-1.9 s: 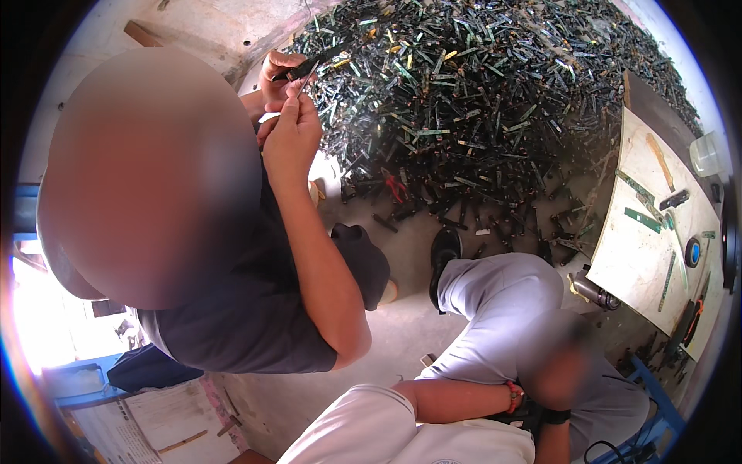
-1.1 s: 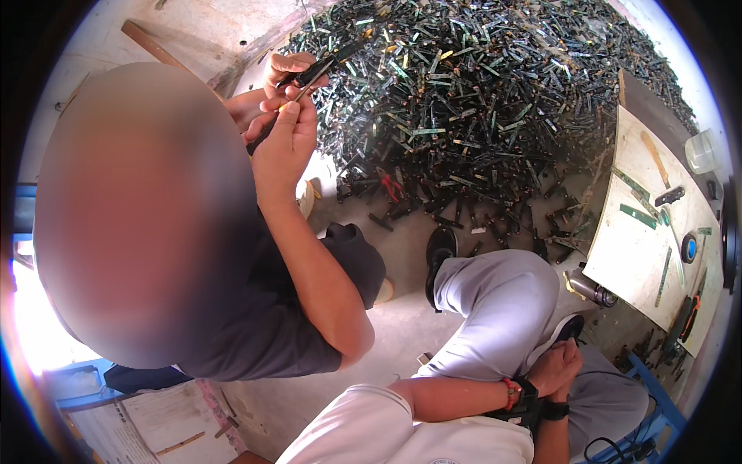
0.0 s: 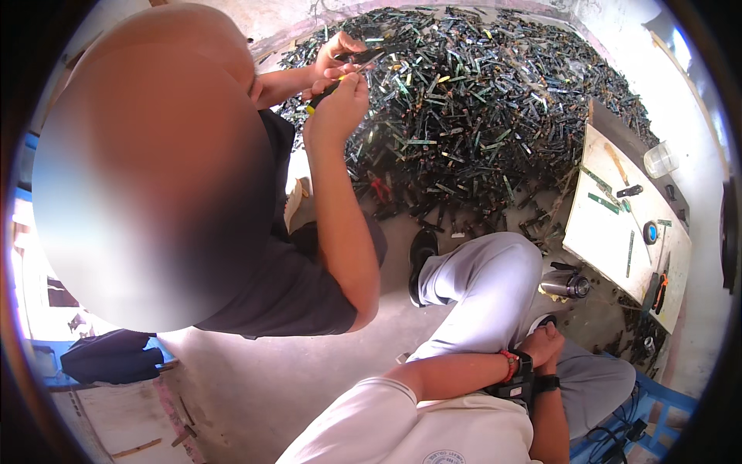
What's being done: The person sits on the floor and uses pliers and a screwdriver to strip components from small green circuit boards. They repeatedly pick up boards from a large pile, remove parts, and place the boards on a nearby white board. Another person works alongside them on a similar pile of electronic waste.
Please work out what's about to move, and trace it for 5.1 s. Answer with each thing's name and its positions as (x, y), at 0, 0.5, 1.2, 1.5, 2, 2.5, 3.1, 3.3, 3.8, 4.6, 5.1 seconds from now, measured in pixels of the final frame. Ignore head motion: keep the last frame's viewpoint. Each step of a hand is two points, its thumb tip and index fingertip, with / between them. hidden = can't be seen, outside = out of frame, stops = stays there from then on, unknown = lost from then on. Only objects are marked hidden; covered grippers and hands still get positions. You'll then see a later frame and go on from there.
narrow green circuit board with black parts: hidden hidden hidden hidden hidden hidden hidden hidden hidden (509, 273) (525, 290)
left hand: (559, 336)/(549, 341) (562, 336)/(553, 341) (563, 340)/(553, 343) (563, 340)/(552, 343) (562, 339)/(552, 344) (556, 338)/(546, 340) (546, 331)/(536, 339) (544, 328)/(533, 334) (544, 347)/(538, 355) (569, 335)/(560, 338) (555, 328)/(549, 339)
right hand: (543, 329)/(539, 338) (547, 329)/(544, 340) (549, 332)/(546, 341) (550, 332)/(546, 341) (548, 333)/(544, 341) (543, 331)/(539, 340) (537, 332)/(532, 337) (528, 328)/(524, 333) (526, 306)/(527, 307) (508, 299)/(511, 292) (529, 306)/(534, 300)

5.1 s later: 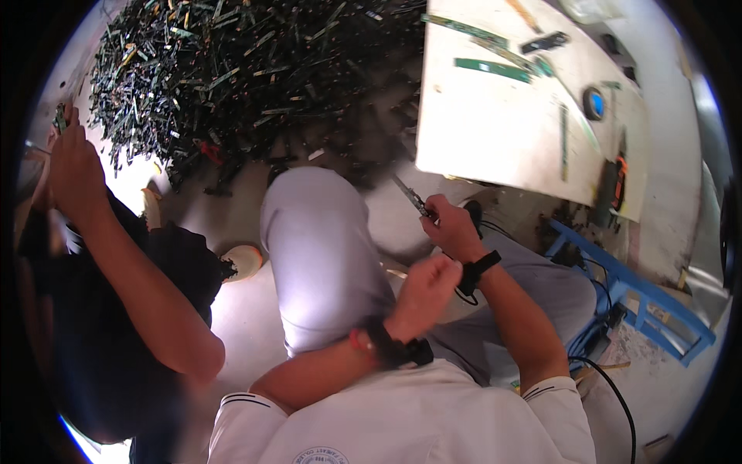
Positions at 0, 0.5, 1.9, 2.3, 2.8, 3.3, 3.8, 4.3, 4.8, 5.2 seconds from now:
narrow green circuit board with black parts: (414, 198) (472, 274) (464, 282) (456, 284) (466, 279) (480, 272) (478, 276) (473, 277) (463, 283) (455, 291)
left hand: (458, 266)/(455, 279) (419, 241)/(430, 271) (436, 249)/(437, 275) (442, 246)/(440, 273) (444, 248)/(441, 274) (453, 255)/(447, 282) (463, 268)/(453, 293) (464, 270)/(455, 296) (463, 268)/(460, 288) (466, 267)/(463, 293)
right hand: (425, 218)/(430, 208) (493, 303)/(495, 279) (486, 305)/(497, 297) (474, 313)/(483, 306) (487, 308)/(498, 296) (507, 282)/(517, 264) (513, 269)/(514, 255) (509, 265)/(509, 252) (498, 268)/(495, 255) (489, 273)/(484, 259)

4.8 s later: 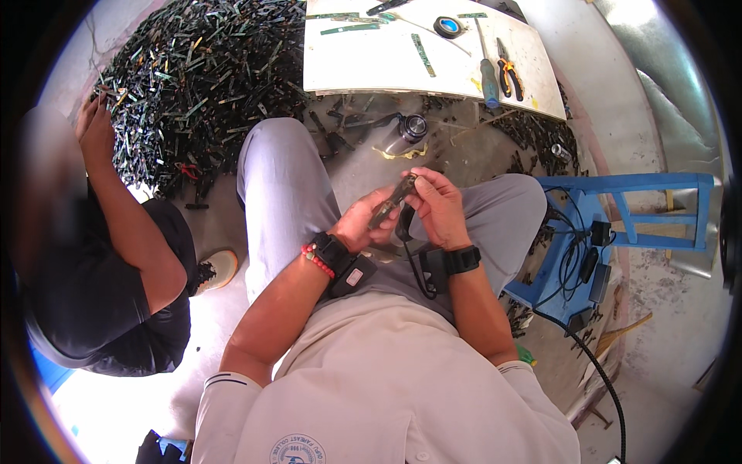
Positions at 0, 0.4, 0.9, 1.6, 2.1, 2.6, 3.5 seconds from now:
narrow green circuit board with black parts: (393, 202) (387, 210) (382, 210) stops
right hand: (421, 180)/(415, 170) (413, 185)/(405, 175) (409, 187)/(401, 177) (408, 187)/(399, 178) stops

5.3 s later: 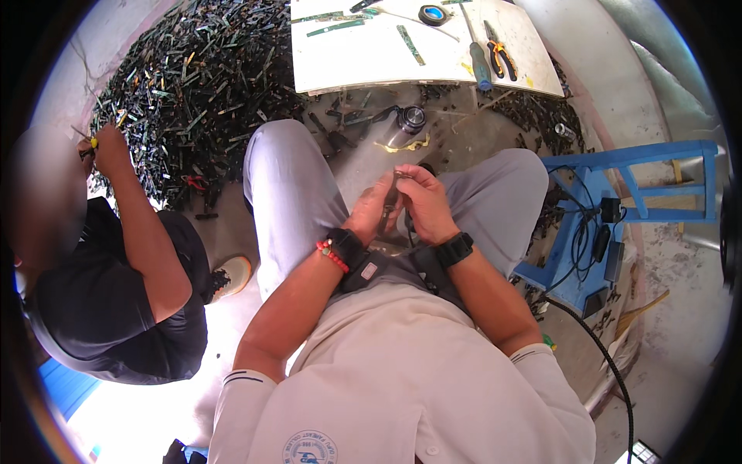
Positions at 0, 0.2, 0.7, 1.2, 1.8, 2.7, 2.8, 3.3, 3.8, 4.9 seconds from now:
narrow green circuit board with black parts: (391, 204) (388, 202) (388, 203) (377, 200) (380, 196) (380, 196) (383, 196) (387, 191) (388, 190) (379, 194)
orange and black needle-nose pliers: (497, 50) (497, 50) (497, 50) (497, 50) (497, 50) (499, 52) (501, 52) (550, 85) (450, 191) (426, 236)
left hand: (387, 170)/(393, 205) (383, 169)/(393, 203) (382, 169)/(393, 202) (378, 169)/(384, 201) (376, 169)/(386, 205) (372, 170)/(381, 204) (377, 169)/(387, 204) (379, 162)/(393, 197) (380, 160)/(394, 194) (374, 162)/(383, 199)
right hand: (400, 182)/(394, 171) (396, 181)/(392, 167) (395, 182)/(389, 169) (396, 180)/(387, 167) (406, 176)/(398, 164) (490, 59)/(497, 56) (494, 61)/(503, 62) (560, 92)/(542, 82) (467, 210)/(445, 194) (433, 267)/(403, 243)

